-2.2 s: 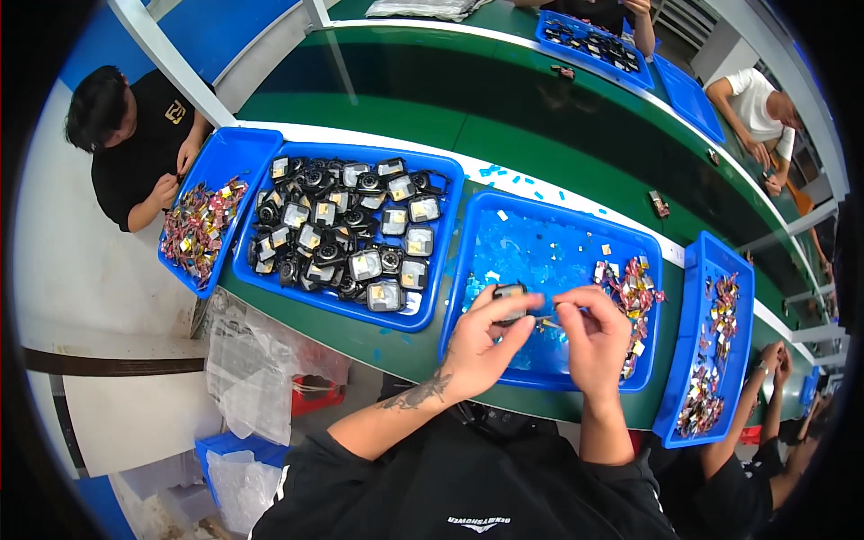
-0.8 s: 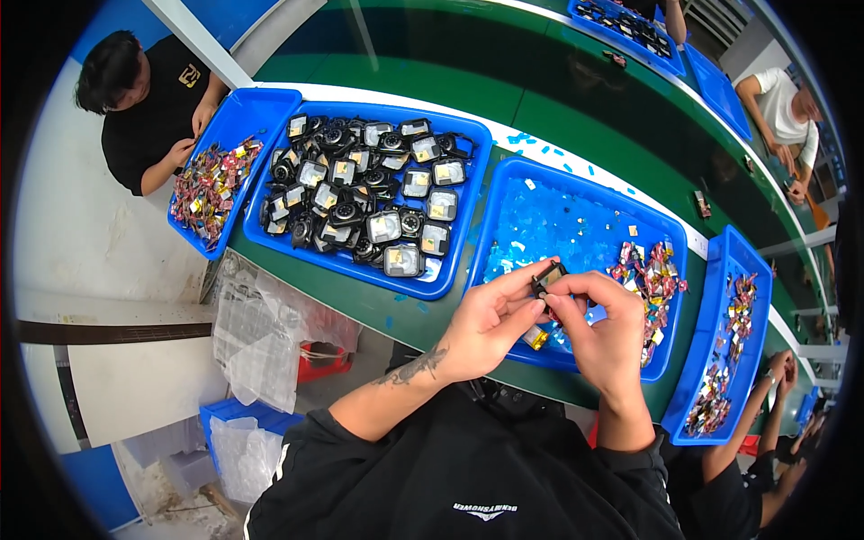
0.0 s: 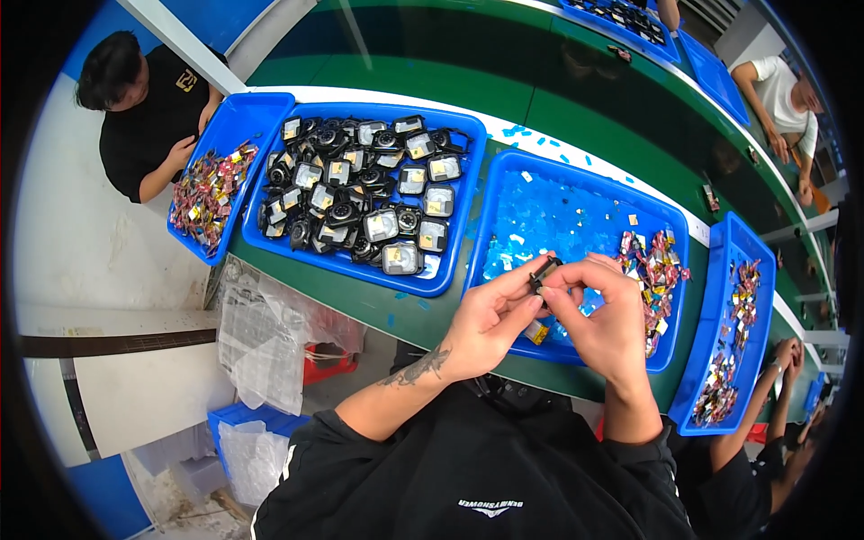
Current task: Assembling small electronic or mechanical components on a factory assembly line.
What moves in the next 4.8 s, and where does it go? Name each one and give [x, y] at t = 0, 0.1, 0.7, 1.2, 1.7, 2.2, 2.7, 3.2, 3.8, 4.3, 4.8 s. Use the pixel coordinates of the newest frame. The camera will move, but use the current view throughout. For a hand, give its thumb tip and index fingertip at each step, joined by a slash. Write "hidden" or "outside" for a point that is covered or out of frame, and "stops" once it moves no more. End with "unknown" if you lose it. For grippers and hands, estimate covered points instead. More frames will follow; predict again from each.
black plastic camera housing: [545, 273] [548, 274] [547, 265] [545, 272] [533, 295] [521, 300] [532, 309] [533, 294] [536, 299] [602, 190] [621, 174]
black plastic camera housing: [401, 258] [401, 258] [401, 258] [401, 258] [401, 258] [401, 258] [401, 258] [401, 258] [401, 258] [401, 258] [367, 254]
red circuit board with wires and battery: [543, 319] [545, 317] [554, 295] [560, 307] [546, 314] [535, 325] [548, 335] [542, 318] [535, 317] [590, 201] [612, 180]
left hand: [538, 302]/[546, 256] [538, 303]/[547, 258] [527, 288]/[537, 249] [525, 307]/[554, 285] [516, 317]/[534, 299] [517, 319]/[531, 304] [522, 338]/[531, 323] [528, 326]/[538, 302] [529, 323]/[538, 274] [407, 264]/[402, 238] [372, 256]/[368, 234]
right hand: [550, 292]/[553, 288] [550, 294]/[555, 291] [571, 287]/[587, 270] [565, 312]/[568, 302] [541, 323]/[552, 311] [548, 314]/[552, 309] [558, 325]/[553, 324] [548, 317]/[563, 289] [546, 315]/[567, 280] [601, 198]/[612, 165] [585, 134]/[594, 129]

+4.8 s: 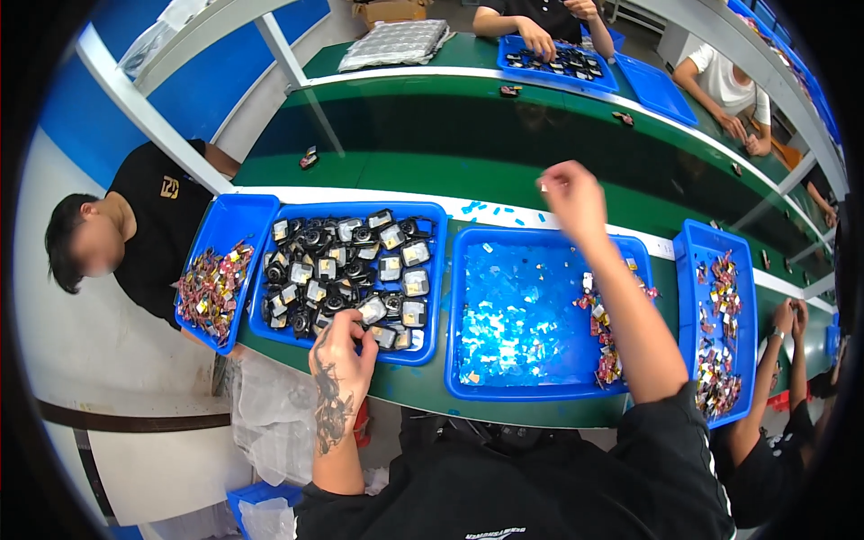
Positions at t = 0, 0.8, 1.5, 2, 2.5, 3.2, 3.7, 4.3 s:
black plastic camera housing: [548, 230] [568, 200] stops
black plastic camera housing: [356, 337] [502, 333] [520, 327] [502, 331] [515, 313] [519, 320] stops
red circuit board with wires and battery: [540, 238] [563, 200] stops
red circuit board with wires and battery: hidden [617, 285] [548, 340] [521, 328] [526, 344] [527, 353] [521, 356] [524, 347]
left hand: [362, 338]/[356, 320] [495, 324]/[507, 321] [546, 344]/[545, 331] [529, 333]/[532, 329] [512, 330]/[506, 294] [519, 345]/[523, 307] [518, 348]/[522, 311] [507, 346]/[518, 318]
right hand: [529, 193]/[537, 186] [609, 281]/[613, 272] [552, 322]/[560, 318] [555, 319]/[545, 293] [544, 333]/[540, 318] [530, 335]/[531, 327] [526, 339]/[533, 334] [542, 355]/[545, 339]

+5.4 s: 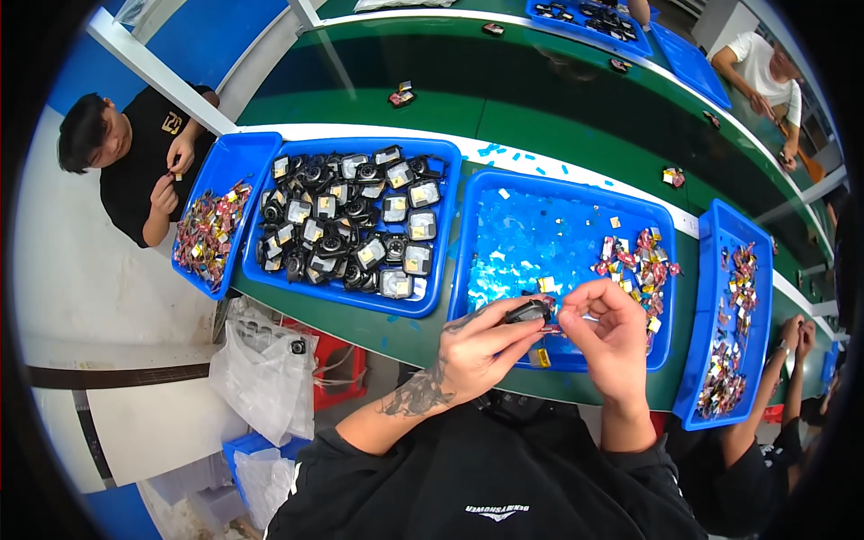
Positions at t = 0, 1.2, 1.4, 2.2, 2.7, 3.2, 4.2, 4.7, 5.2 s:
black plastic camera housing: [528, 313] [510, 312] [502, 311] [604, 148] [635, 154] stops
black plastic camera housing: [370, 254] [370, 254] [370, 254] [377, 256] [461, 268] [504, 277] [501, 278] [508, 279] [524, 276]
red circuit board with wires and battery: [547, 324] [509, 331] [504, 332] [596, 142] [632, 151] stops
red circuit board with wires and battery: hidden hidden hidden [545, 301] [541, 290] [544, 300] [532, 302] [568, 308] [558, 319]
left hand: [531, 333]/[537, 316] [523, 332]/[530, 291] [520, 328]/[526, 287] [397, 264]/[389, 249] [475, 268]/[480, 249] [534, 308]/[538, 296] [529, 310]/[527, 299] [506, 289]/[513, 259] [518, 279]/[527, 256]
right hand: [562, 316]/[567, 299] [541, 319]/[561, 293] [539, 313]/[554, 283] [596, 148]/[605, 138] [556, 288]/[559, 276] [542, 318]/[552, 297] [555, 279]/[551, 263] [554, 302]/[550, 288] [559, 308]/[552, 294]

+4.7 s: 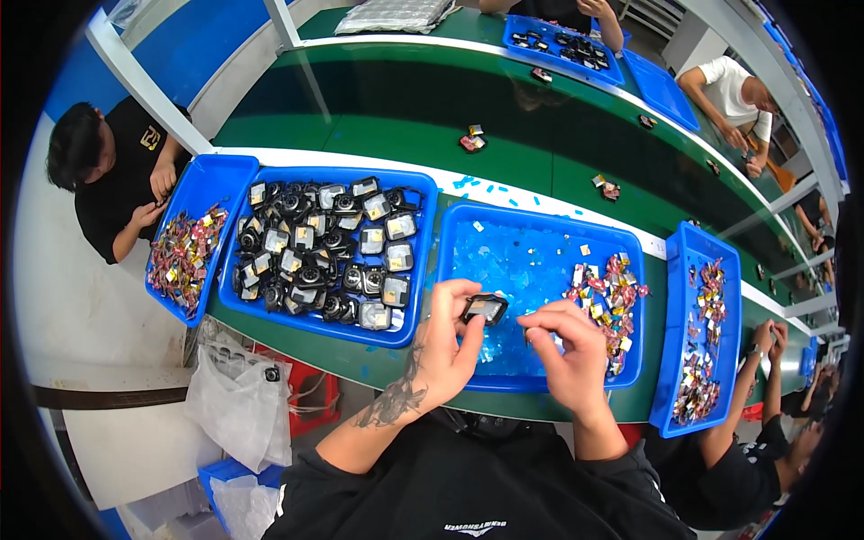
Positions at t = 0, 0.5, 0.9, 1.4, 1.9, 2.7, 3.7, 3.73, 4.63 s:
black plastic camera housing: [485, 309] [502, 309] [518, 323] [517, 324] [506, 320] [502, 343] [512, 351] [512, 349] [519, 349]
red circuit board with wires and battery: [543, 333] [536, 347] [518, 346] [519, 346] [518, 344] [523, 354] [525, 369] [524, 368] hidden
left hand: [482, 318]/[489, 289] [494, 308]/[502, 286] [504, 338]/[513, 301] [505, 341]/[515, 306] [495, 333]/[497, 291] [503, 354]/[511, 342] [508, 370]/[517, 359] stops
right hand: [528, 329]/[524, 315] [535, 334]/[527, 322] [523, 334]/[528, 331] [519, 335]/[523, 333] [525, 347]/[543, 312] [535, 352]/[539, 342] [536, 350]/[531, 338] [535, 352]/[531, 340] [528, 360]/[532, 356]

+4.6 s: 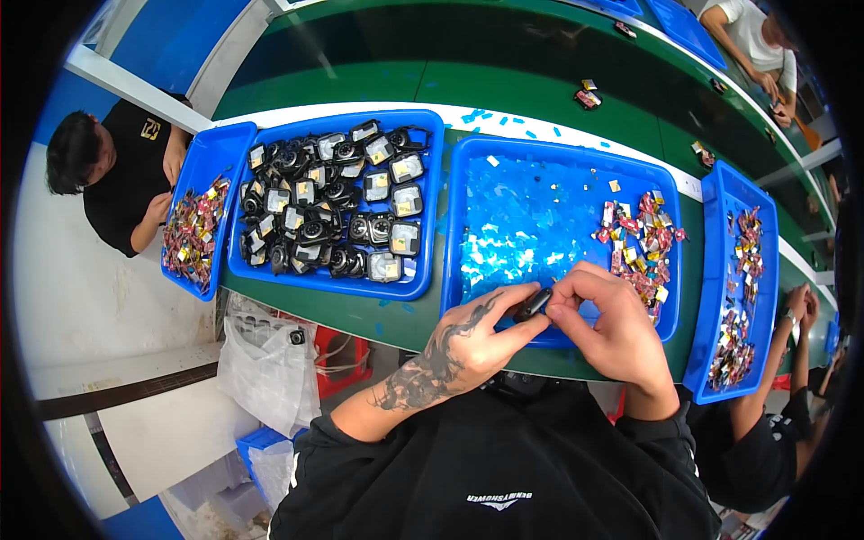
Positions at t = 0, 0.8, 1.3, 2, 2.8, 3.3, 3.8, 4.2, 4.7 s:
black plastic camera housing: [532, 305] [567, 290] [557, 295] [514, 289] [491, 276] [557, 83] [453, 106] stops
red circuit board with wires and battery: hidden [591, 317] [577, 326] [532, 312] [499, 300] [553, 85] [453, 106] stops
left hand: [525, 325]/[542, 312] [527, 313]/[541, 301] [538, 309]/[544, 297] [535, 307]/[539, 257] [528, 289]/[513, 240] outside [204, 482]/[181, 479] [316, 254]/[294, 227] [347, 249]/[334, 232]
right hand: [553, 312]/[558, 308] [587, 302]/[587, 282] [578, 302]/[578, 285] [557, 298]/[561, 291] [535, 284]/[557, 248] [570, 87]/[581, 76] [443, 167]/[442, 160] [364, 212]/[365, 197] [353, 204]/[357, 196]

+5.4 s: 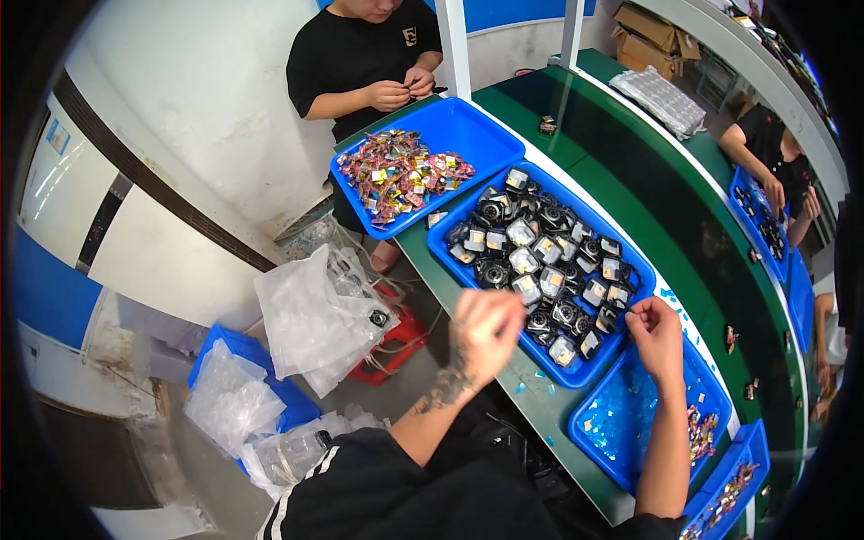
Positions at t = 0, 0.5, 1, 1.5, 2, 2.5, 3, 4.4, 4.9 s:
black plastic camera housing: [590, 344] [590, 344] [591, 339] [581, 414] [617, 408] [660, 419] [649, 415] [650, 419] [659, 420]
red circuit board with wires and battery: hidden hidden hidden hidden [673, 423] [655, 465] [648, 451] [645, 435] [641, 434]
left hand: [511, 308]/[516, 298] [483, 314]/[486, 298] [518, 330]/[526, 319] [579, 408]/[585, 404] [612, 417]/[626, 387] [651, 456]/[655, 440] [642, 444]/[642, 437] [640, 424]/[665, 405] [638, 437]/[657, 397]
right hand: [629, 314]/[632, 315] [607, 317]/[619, 306] [586, 357]/[591, 353] [665, 430]/[669, 426] [674, 435]/[682, 424] [662, 447]/[676, 439] [655, 439]/[664, 438] [644, 441]/[651, 434] [651, 429]/[654, 423]

